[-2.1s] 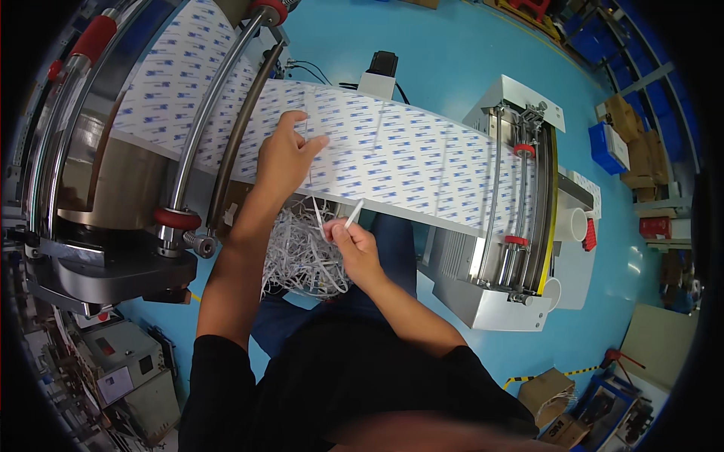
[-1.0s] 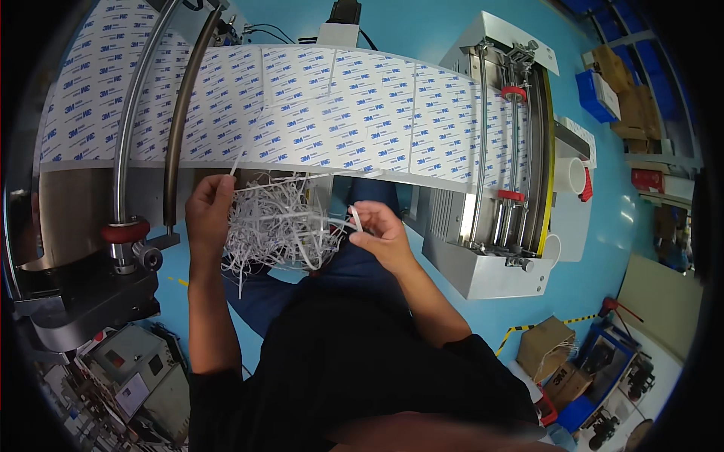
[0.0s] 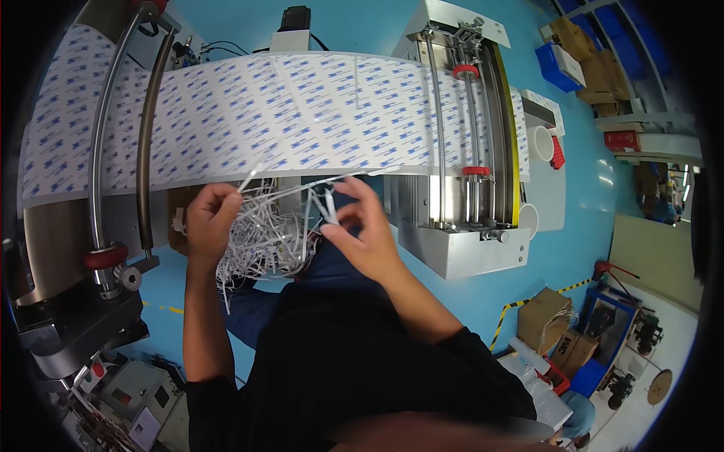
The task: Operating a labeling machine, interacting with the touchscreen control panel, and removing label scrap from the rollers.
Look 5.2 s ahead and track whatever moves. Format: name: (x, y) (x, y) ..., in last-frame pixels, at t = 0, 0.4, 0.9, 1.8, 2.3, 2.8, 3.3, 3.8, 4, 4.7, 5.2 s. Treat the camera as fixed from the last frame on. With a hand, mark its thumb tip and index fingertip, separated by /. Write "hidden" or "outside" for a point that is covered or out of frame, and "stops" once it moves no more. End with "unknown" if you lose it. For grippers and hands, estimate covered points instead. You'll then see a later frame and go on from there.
long white edge scrap strip: (328, 201) (319, 164) (343, 177) (333, 196) hidden hidden hidden hidden hidden hidden (305, 201)
thin white scrap strip: (255, 172) (263, 164) (271, 157) hidden hidden hidden (276, 126) (276, 126) (276, 126) (276, 126) (269, 143)
left hand: (232, 196)/(233, 195) (208, 290)/(192, 279) (93, 370)/(97, 372) (163, 293)/(166, 285) (160, 279)/(177, 269) (144, 279)/(149, 275) (150, 284)/(146, 270) (141, 284)/(136, 278) (243, 241)/(235, 223) (292, 194)/(293, 190) (257, 223)/(260, 205)
right hand: (324, 234)/(343, 180) (281, 212)/(274, 187) (246, 215)/(245, 210) (204, 291)/(197, 288) (194, 299)/(191, 294) (192, 292)/(171, 267) (201, 248)/(188, 208) (211, 229)/(204, 200) (218, 223)/(212, 206) (261, 228)/(257, 214) (299, 243)/(304, 228)

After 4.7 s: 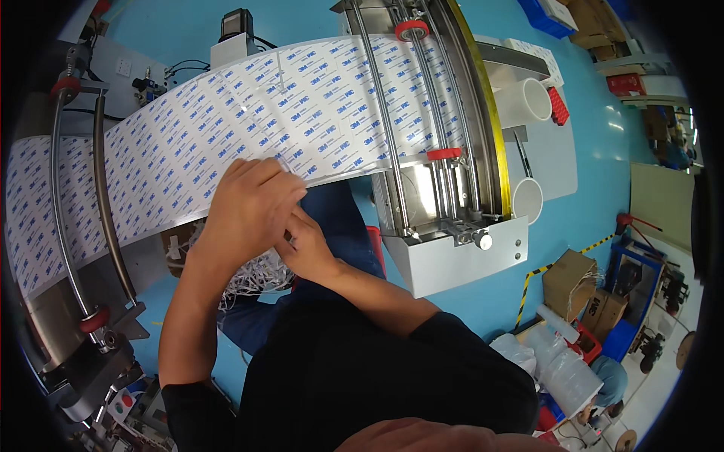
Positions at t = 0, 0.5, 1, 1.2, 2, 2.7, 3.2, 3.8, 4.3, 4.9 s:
long white edge scrap strip: hidden (309, 203) (330, 190) (330, 190) (337, 163) (319, 183) (299, 237) (301, 241) (293, 252) (257, 241)
thin white scrap strip: (260, 124) (259, 147) (239, 144) (242, 139) (234, 141) (225, 145) (235, 172) (234, 164) (227, 156) (213, 156)
left hand: (295, 196)/(294, 192) (263, 234)/(262, 216) (278, 195)/(264, 174) (275, 186)/(263, 165) (266, 185)/(259, 166) (277, 205)/(271, 190) (264, 235)/(256, 225) (236, 266)/(231, 261) (233, 271)/(227, 275) (213, 289)/(208, 289)
right hand: (275, 233)/(268, 220) (313, 246)/(314, 230) (389, 333)/(374, 298) (386, 174)/(376, 149) (371, 158)/(373, 149) (375, 161)/(377, 158) (338, 203)/(341, 197) (326, 289)/(320, 242) (329, 137)/(312, 102) (271, 210)/(253, 189)

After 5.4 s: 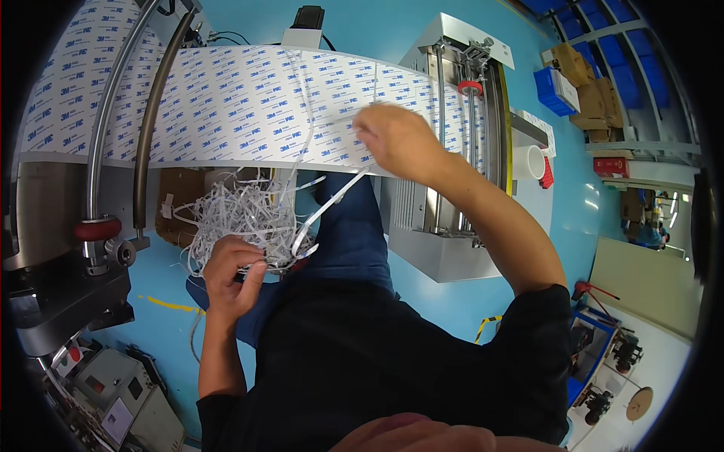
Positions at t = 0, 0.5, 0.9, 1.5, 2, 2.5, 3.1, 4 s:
long white edge scrap strip: (328, 206) (325, 200) (281, 191) stops
thin white scrap strip: (310, 130) (309, 128) (269, 148) (242, 151) (242, 151) hidden hidden hidden
left hand: (266, 264)/(260, 261) (254, 259)/(248, 251) (226, 255)/(223, 248) (190, 263)/(188, 259) (189, 283)/(190, 287) (267, 299)/(262, 303) (444, 178)/(452, 171) (447, 163)/(455, 158)
right hand: (366, 133)/(366, 127) (351, 157)/(350, 150) (279, 203)/(276, 180) (342, 286)/(330, 261) (472, 231)/(469, 215) (507, 195)/(507, 184) (479, 193)/(485, 185) (480, 193)/(486, 189)

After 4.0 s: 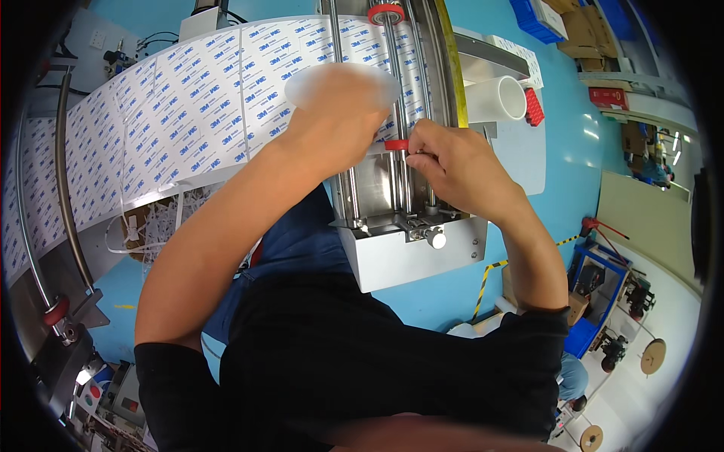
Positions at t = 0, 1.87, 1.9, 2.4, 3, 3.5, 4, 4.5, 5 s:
white 3M-printed label sheet: (204, 107) (208, 110) (209, 111) (217, 112) (226, 110) (225, 118) (223, 137) stops
red guide ring: (397, 145) (409, 142) (407, 142) (406, 143) (416, 146) (425, 144) (427, 140) (424, 139) (424, 132)
left hand: (367, 122)/(377, 113) (341, 139)/(341, 134) (343, 139)/(342, 135) (326, 141)/(328, 140) (299, 140)/(302, 135) (251, 143)/(254, 132) (238, 162)/(240, 142) (240, 173)/(242, 146) (235, 179)/(244, 149)
right hand: (417, 157)/(425, 150) (429, 155)/(440, 154) (428, 155)/(439, 154) (428, 156)/(438, 158) (438, 161)/(447, 163) (445, 158)/(454, 160) (459, 155)/(463, 154) (454, 154)/(460, 153) (453, 147)/(459, 146)

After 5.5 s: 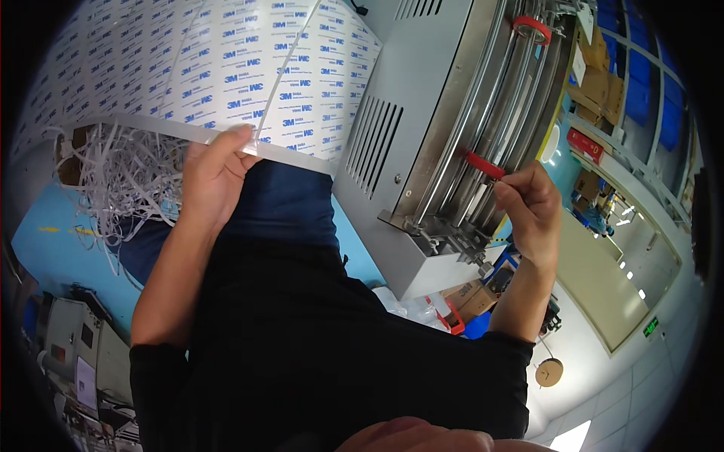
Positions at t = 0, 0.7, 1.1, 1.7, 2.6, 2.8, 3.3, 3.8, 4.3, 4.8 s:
white 3M-printed label sheet: (204, 62) (199, 13) stops
red guide ring: (485, 165) (487, 181) (482, 180) (489, 184) (481, 182) (485, 185) (486, 185) (486, 186) (478, 182) (484, 184)
left hand: (239, 127)/(246, 98) (456, 170)/(456, 168) (456, 165)/(461, 157) (462, 179)/(478, 176) (457, 182)/(466, 181) (472, 184)/(474, 179) (474, 171)/(466, 174) (473, 169)/(467, 174) (452, 143)/(457, 149) (461, 176)/(467, 174)
right hand: (499, 187)/(507, 189) (490, 198)/(496, 199) (490, 199)/(497, 202) stops

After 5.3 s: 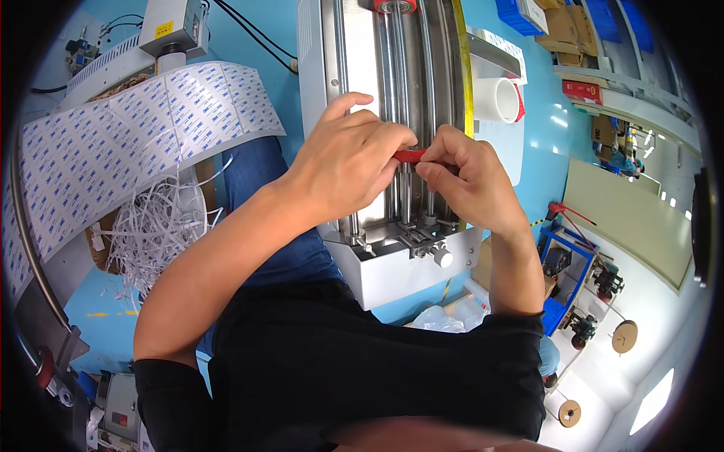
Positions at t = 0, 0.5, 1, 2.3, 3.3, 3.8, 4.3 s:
red guide ring: (409, 156) (413, 155) (410, 154) (387, 137) (407, 155) (405, 154) (395, 155)
left hand: (389, 158)/(404, 143) (402, 157)/(416, 140) (395, 157)/(410, 141) (371, 144)/(354, 133) (384, 156)/(393, 147) (388, 159)/(392, 147) (389, 162)/(380, 155)
right hand: (424, 165)/(435, 169) (428, 166)/(437, 169) (428, 166)/(435, 169) (412, 190)/(403, 186) (432, 214)/(437, 209) (540, 198)/(539, 189) (411, 147)/(427, 144)

